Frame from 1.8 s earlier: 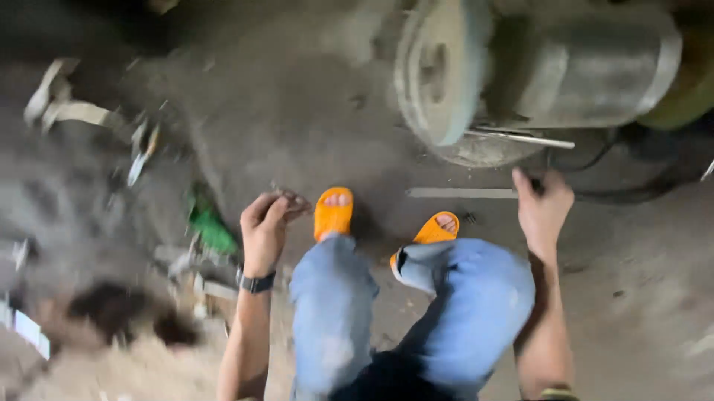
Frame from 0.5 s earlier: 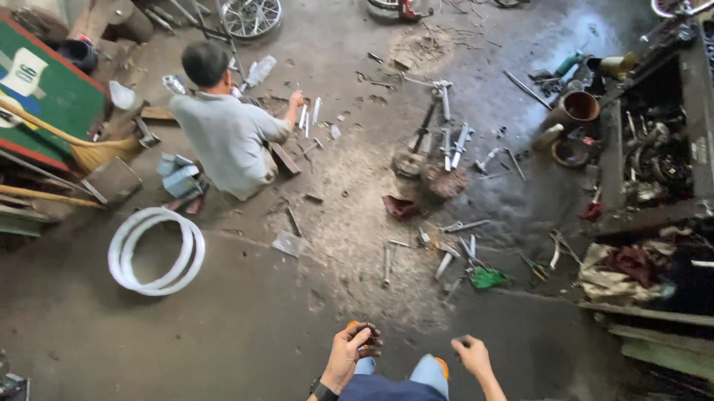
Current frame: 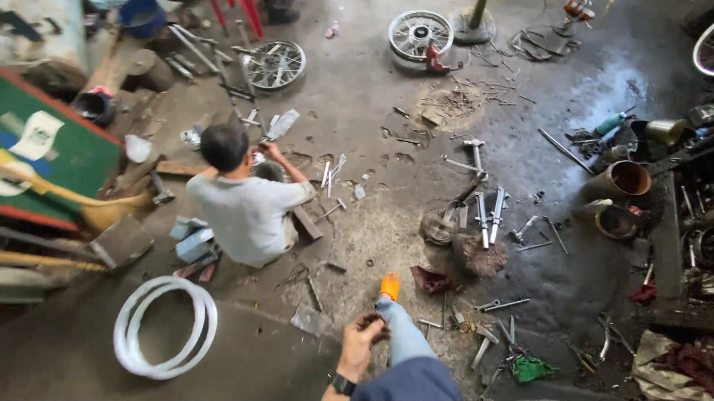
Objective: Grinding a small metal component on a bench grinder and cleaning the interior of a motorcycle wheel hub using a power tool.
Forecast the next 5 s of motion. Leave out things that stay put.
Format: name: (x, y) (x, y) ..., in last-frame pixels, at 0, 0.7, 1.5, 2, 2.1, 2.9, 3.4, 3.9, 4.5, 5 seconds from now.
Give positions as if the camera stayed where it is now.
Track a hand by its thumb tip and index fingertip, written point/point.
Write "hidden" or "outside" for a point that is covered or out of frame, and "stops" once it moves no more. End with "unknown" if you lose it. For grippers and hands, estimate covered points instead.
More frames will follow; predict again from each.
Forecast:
left hand: (380, 321)/(380, 317) (352, 61)/(351, 63) outside outside outside outside outside outside outside outside
right hand: (465, 375)/(469, 382) (422, 132)/(426, 139) outside outside outside outside outside outside outside outside

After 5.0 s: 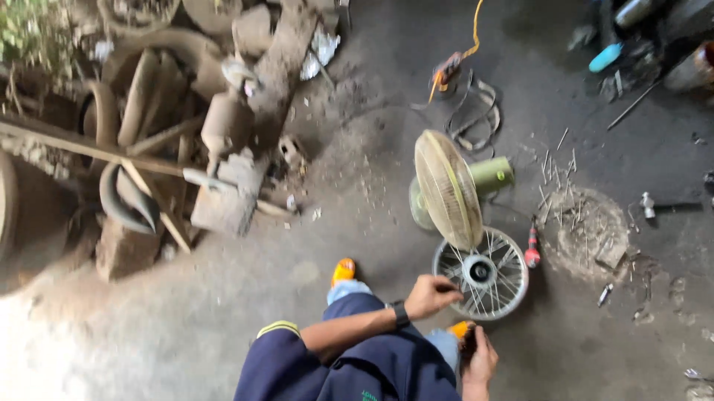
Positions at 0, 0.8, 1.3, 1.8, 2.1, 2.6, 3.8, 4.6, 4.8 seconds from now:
small dark metal tool: (469, 340) outside outside (594, 251) (550, 231) (540, 241) (542, 247) stops
left hand: (463, 297)/(461, 293) (499, 305)/(500, 303) (519, 301)/(513, 297) (552, 300)/(549, 298) (506, 267)/(505, 267) (529, 266)/(528, 265) (534, 265)/(533, 263) stops
right hand: (479, 326)/(473, 327) (632, 388)/(629, 390) outside (627, 221)/(634, 226) (548, 233)/(547, 233) (538, 242)/(536, 242) (538, 249)/(537, 250) stops

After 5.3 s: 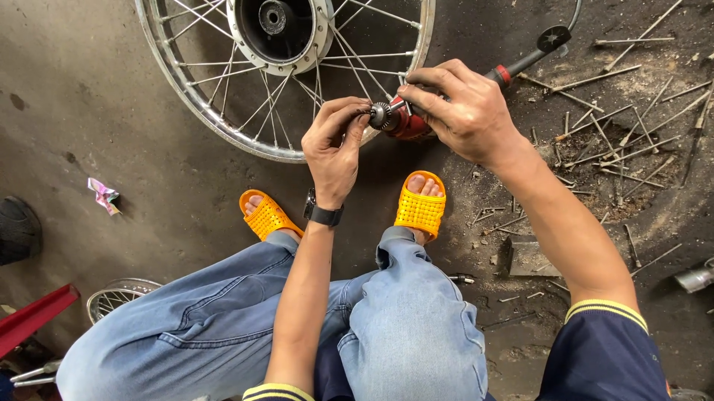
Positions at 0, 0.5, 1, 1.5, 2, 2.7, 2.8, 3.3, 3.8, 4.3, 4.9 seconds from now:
red electric drill: (409, 118) (412, 118) (417, 114) (416, 114) (421, 112) (433, 108) (433, 108) (431, 109) (429, 111) (433, 110) (426, 108)
T-shaped metal chuck key: (403, 105) (399, 101) (404, 96) (383, 109) (466, 150) (443, 162) (443, 162) (443, 162) (443, 162) (447, 158) (294, 153)
small dark metal tool: (430, 92) (430, 92) (431, 91) (456, 130) (474, 157) hidden hidden hidden (479, 155) (478, 152) (453, 137)
left hand: (365, 115)/(366, 107) (363, 115)/(362, 107) (357, 114)/(356, 106) (356, 113)/(355, 107) (356, 113)/(355, 107) (360, 113)/(359, 107) (359, 113)/(358, 107) (359, 113)/(361, 103) (395, 131)/(369, 88) (405, 128)/(376, 88) (414, 156)/(359, 85)
right hand: (419, 94)/(403, 88) (391, 86)/(415, 117) (414, 94)/(414, 89) (398, 102)/(385, 110) (468, 142)/(467, 142) (379, 134)/(375, 92) (382, 133)/(373, 95) (374, 129)/(376, 97) (475, 148)/(477, 134) (473, 165)/(481, 159) (410, 123)/(401, 123)

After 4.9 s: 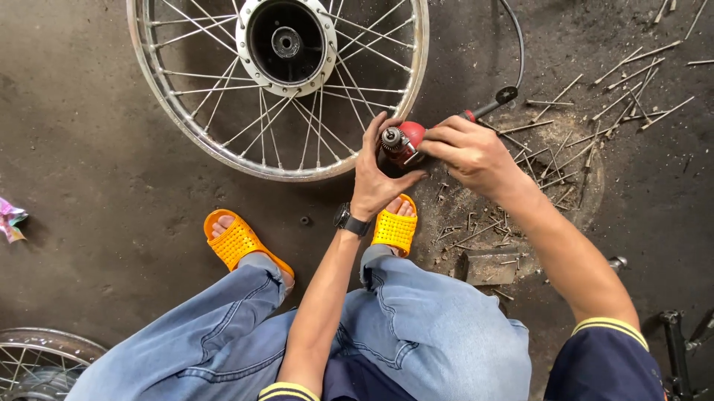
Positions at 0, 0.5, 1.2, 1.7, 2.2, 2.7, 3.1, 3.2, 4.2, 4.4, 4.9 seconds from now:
red electric drill: (412, 138) (418, 145) (441, 140) (446, 143) (452, 137) (446, 140) (442, 145) (441, 146) (442, 136) (446, 136) (437, 135)
T-shaped metal chuck key: (414, 156) (408, 154) (469, 151) (485, 160) (469, 156) (475, 156) (472, 162) (470, 165) (469, 139) (480, 139) (507, 137)
small thin drill bit: (390, 136) (402, 149) (424, 146) (428, 153) (426, 141) (424, 141) (423, 152) (423, 154) (423, 142) (424, 134) (408, 125)
small dark metal tool: (446, 163) (444, 137) (495, 66) (497, 83) (459, 182) (470, 159) (550, 137) (564, 145) (452, 162) (464, 161) (494, 157)
left hand: (430, 174)/(383, 112) (434, 159)/(407, 133) (448, 168)/(434, 133) (445, 176)/(438, 143) (456, 175)/(439, 120) (449, 172)/(434, 122) (447, 172)/(431, 130) (447, 173)/(431, 133) (441, 145)/(436, 130) (441, 147)/(439, 115) (438, 138)/(413, 115)
right hand: (431, 146)/(421, 146) (430, 147)/(422, 138) (489, 59)/(486, 51) (493, 80)/(496, 66) (442, 153)/(444, 165) (443, 152)/(447, 166) (543, 128)/(528, 123) (531, 122)/(538, 114) (434, 157)/(441, 135) (444, 149)/(450, 132) (466, 151)/(476, 138)

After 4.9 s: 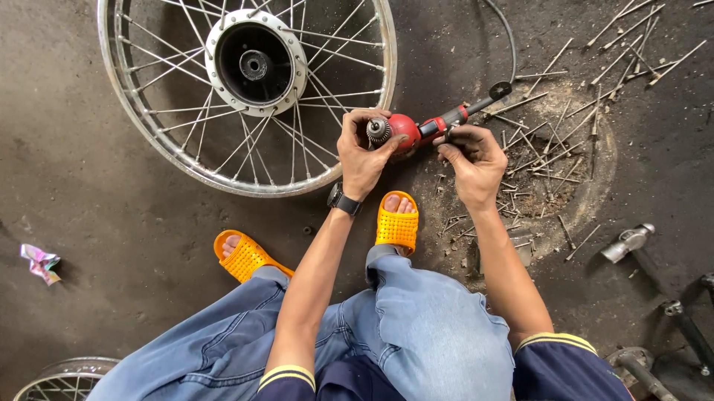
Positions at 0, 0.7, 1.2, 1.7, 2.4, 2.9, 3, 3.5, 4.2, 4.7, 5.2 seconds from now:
red electric drill: (406, 133) (420, 124) (410, 127) (406, 132) (408, 138) (419, 135) (417, 134) (414, 138) (421, 134) (429, 135) (431, 133)
T-shaped metal chuck key: (447, 136) (424, 144) (403, 148) (411, 149) (411, 175) (413, 167) (415, 167) (421, 161) (422, 160) (412, 153) (521, 112)
small thin drill bit: (375, 127) (404, 122) (391, 123) (391, 130) (396, 154) (397, 147) (397, 147) (397, 148) (398, 147) (398, 140) (394, 134)
small dark metal tool: (469, 145) hidden hidden (451, 127) (409, 99) (441, 173) (441, 176) (470, 131) (469, 81) (460, 287) (460, 287)
left hand: (407, 135)/(378, 116) (422, 136)/(416, 105) (422, 162)/(405, 107) (424, 149)/(398, 113) (423, 166)/(404, 138) (429, 167)/(406, 128) (429, 168)/(405, 127) (428, 165)/(403, 130) (425, 174)/(407, 138) (422, 174)/(410, 119) (424, 150)/(403, 109)
right hand: (439, 143)/(447, 128) (439, 142)/(427, 149) (424, 144)/(409, 153) (416, 139)/(416, 131) (466, 99)/(463, 80) (427, 158)/(425, 159) (426, 153)/(426, 157) (475, 122)/(459, 124) (450, 79)/(457, 95) (429, 169)/(417, 163) (521, 113)/(525, 109)

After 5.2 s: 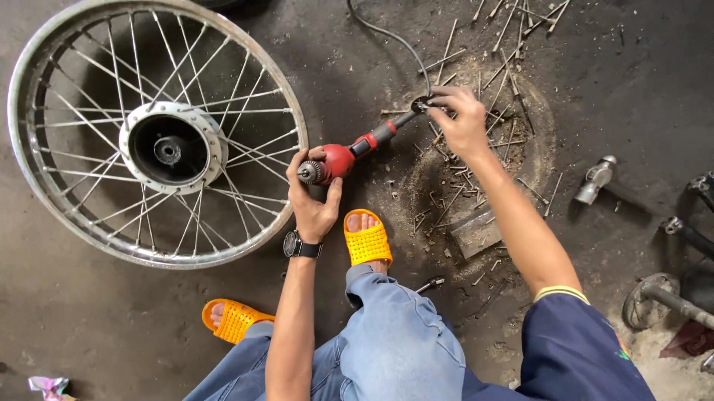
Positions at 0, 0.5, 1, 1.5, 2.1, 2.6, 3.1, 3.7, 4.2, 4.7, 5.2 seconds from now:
red electric drill: (339, 159) (339, 160) (325, 187) (197, 137) (109, 197) (192, 214) (178, 185) (190, 194) (184, 194) (141, 193) (130, 192)
spoked motorcycle wheel with open black hub: (166, 145) (166, 145) (166, 145) (166, 145) (190, 150) (197, 143) stops
small thin drill bit: (305, 173) (251, 147) (178, 111) (70, 58) (30, 123) (152, 166) (152, 157) (173, 168) (173, 169) (146, 168) (141, 168)
left hand: (339, 176)/(304, 148) (326, 174)/(309, 153) (260, 142)/(273, 140) (22, 161)/(17, 169) (66, 201)/(45, 184) (40, 205)/outside (115, 166)/(122, 147) (162, 176)/(150, 160) (154, 174)/(149, 160) (107, 173)/(113, 160) (98, 172)/(108, 157)
right hand: (429, 106)/(431, 101) (418, 109)/(422, 105) (362, 183)/(342, 158) (240, 184)/(209, 106) (150, 251)/(90, 182) (213, 261)/(187, 199) (246, 228)/(226, 147) (242, 224)/(212, 162) (232, 222)/(210, 162) (182, 215)/(166, 158) (165, 221)/(150, 155)

